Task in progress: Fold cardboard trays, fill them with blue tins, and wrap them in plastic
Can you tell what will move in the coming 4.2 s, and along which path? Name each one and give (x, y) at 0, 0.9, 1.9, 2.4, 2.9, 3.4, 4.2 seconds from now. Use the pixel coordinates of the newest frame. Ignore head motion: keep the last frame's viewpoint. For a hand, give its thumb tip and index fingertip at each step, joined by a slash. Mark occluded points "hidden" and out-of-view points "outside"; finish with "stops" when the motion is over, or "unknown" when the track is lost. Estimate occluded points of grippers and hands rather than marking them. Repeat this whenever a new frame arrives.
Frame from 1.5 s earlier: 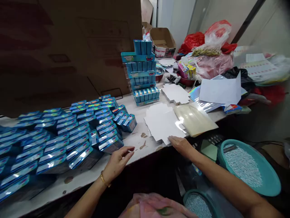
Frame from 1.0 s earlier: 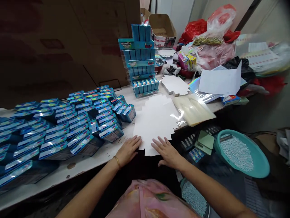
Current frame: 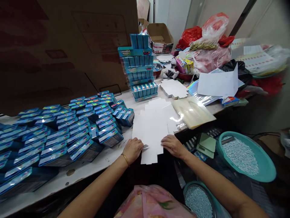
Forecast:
white and teal folding cardboard tray: (149, 133) (149, 125) (147, 120) (145, 121) (146, 120) (146, 122) (144, 142)
left hand: (145, 146)/(142, 150) (150, 141)/(148, 144) (149, 139)/(151, 139) (150, 139)/(151, 138) (146, 139)/(150, 134) (151, 140)/(151, 141) (151, 170)/(151, 168)
right hand: (163, 146)/(161, 146) (153, 141)/(152, 143) (159, 141)/(155, 129) (154, 139)/(152, 131) (155, 137)/(153, 128) (156, 136)/(155, 126) (152, 126)/(152, 121)

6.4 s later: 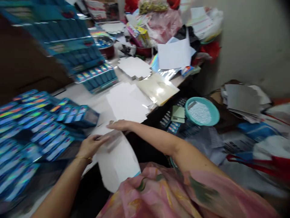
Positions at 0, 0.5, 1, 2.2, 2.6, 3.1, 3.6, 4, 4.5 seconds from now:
white and teal folding cardboard tray: (117, 160) (121, 160) hidden (127, 137) (120, 127) (118, 123) (116, 125) (117, 124) (111, 129)
left hand: (107, 136)/(104, 139) (106, 141)/(105, 139) (112, 146)/(107, 136) (101, 146)/(113, 134) (114, 131)/(114, 130) (113, 134)/(114, 134) (114, 133)/(112, 130) (111, 134)/(110, 135) (116, 137)/(113, 141)
right hand: (104, 134)/(111, 131) (110, 139)/(108, 136) unknown

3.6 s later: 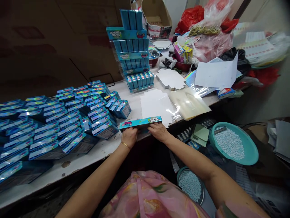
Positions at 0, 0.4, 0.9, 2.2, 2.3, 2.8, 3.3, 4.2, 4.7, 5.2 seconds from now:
white and teal folding cardboard tray: (140, 123) (141, 122) (135, 125) (140, 135) stops
bunch of four blue tins: (118, 105) (118, 105) (118, 105) (122, 102) (121, 101) (120, 100) (140, 105) (141, 118) (139, 122) (137, 119)
left hand: (139, 130)/(138, 127) (137, 130)/(135, 130) (141, 135)/(137, 137) (130, 109)/(106, 102) (131, 108)/(109, 99) (130, 105)/(109, 95) (145, 121)/(134, 93) (146, 130)/(133, 111) (145, 134)/(131, 114) (108, 142)/(103, 138)
right hand: (149, 131)/(147, 127) (151, 127)/(150, 127) (149, 126)/(148, 127) (117, 96)/(113, 94) (118, 94)/(115, 93) (121, 90)/(117, 94) unknown

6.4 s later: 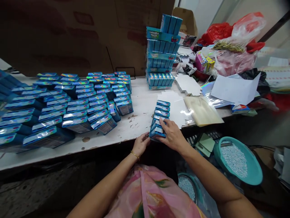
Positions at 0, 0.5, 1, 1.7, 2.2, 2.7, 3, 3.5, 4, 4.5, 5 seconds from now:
white and teal folding cardboard tray: (158, 127) (160, 126) (154, 125) (146, 124) (146, 124) (146, 124) (146, 124) (146, 124) (148, 130) (145, 137) (145, 139)
bunch of four blue tins: (162, 113) (162, 113) (155, 112) (147, 111) (147, 111) (147, 111) (147, 111) (147, 111) (149, 118) (147, 124) (148, 126)
pair of blue tins: (157, 130) (160, 132) (154, 131) (148, 130) (148, 130) (148, 130) (148, 130) (148, 130) (150, 139) (145, 147) (144, 149)
clear plastic bag: (185, 114) (185, 114) (185, 114) (160, 106) (153, 110) (150, 92) (148, 52) (145, 89) (148, 100) (149, 105) (149, 106)
left hand: (152, 138)/(151, 133) (150, 119)/(152, 118) unknown
right hand: (157, 137)/(158, 119) (165, 128)/(167, 114) (165, 114)/(165, 109) (166, 110)/(164, 112) (158, 116)/(162, 117) (170, 93)/(167, 92) (169, 75)/(168, 74) (154, 98)/(153, 100) (158, 106)/(155, 108) (159, 110)/(156, 112) (159, 113)/(157, 115)

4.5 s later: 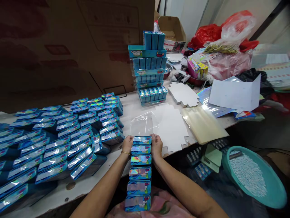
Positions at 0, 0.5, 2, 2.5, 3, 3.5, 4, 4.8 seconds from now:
clear plastic bag: (143, 124) (144, 125) (146, 127) (145, 129) (145, 129) (147, 128) (143, 133) (143, 144)
left hand: (135, 139)/(134, 140) (137, 141)/(135, 139) (138, 150)/(135, 136) (137, 151)/(135, 138) (136, 140)/(136, 140) (134, 140)/(134, 143) (131, 153)/(131, 153) (129, 177)/(128, 180)
right hand: (153, 136)/(151, 136) (155, 138)/(153, 140) (159, 149)/(162, 138) (156, 150)/(157, 138) (156, 140)/(154, 141) (156, 142)/(154, 145) (153, 151)/(152, 149) (156, 175)/(158, 179)

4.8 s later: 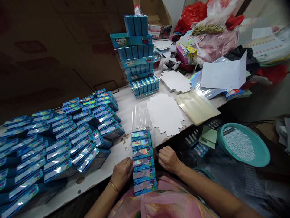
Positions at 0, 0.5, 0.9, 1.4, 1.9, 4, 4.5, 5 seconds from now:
white and teal folding cardboard tray: (144, 163) (144, 158) (142, 145) (141, 142) (140, 139) (137, 59) stops
bunch of four blue tins: (142, 148) (143, 143) (141, 131) (140, 129) (139, 126) (141, 49) stops
pair of blue tins: (145, 180) (145, 172) (142, 155) (141, 151) (140, 149) (122, 52) stops
clear plastic bag: (142, 132) (143, 146) (141, 138) (139, 138) (140, 135) (136, 51) stops
teal tray holding four blue tins: (133, 35) (133, 35) (133, 35) (133, 35) (133, 35) (135, 97) (144, 135) (140, 142)
left hand: (133, 163)/(133, 165) (136, 177)/(138, 177) (131, 162)/(131, 162) (133, 165)/(132, 168) (138, 162)/(137, 159) unknown
right hand: (157, 156)/(160, 159) (157, 167)/(159, 171) (145, 174)/(140, 172) (148, 164)/(147, 169) (138, 111)/(139, 110) (154, 83)/(152, 84) (145, 111)/(144, 113) (113, 139)/(102, 119)

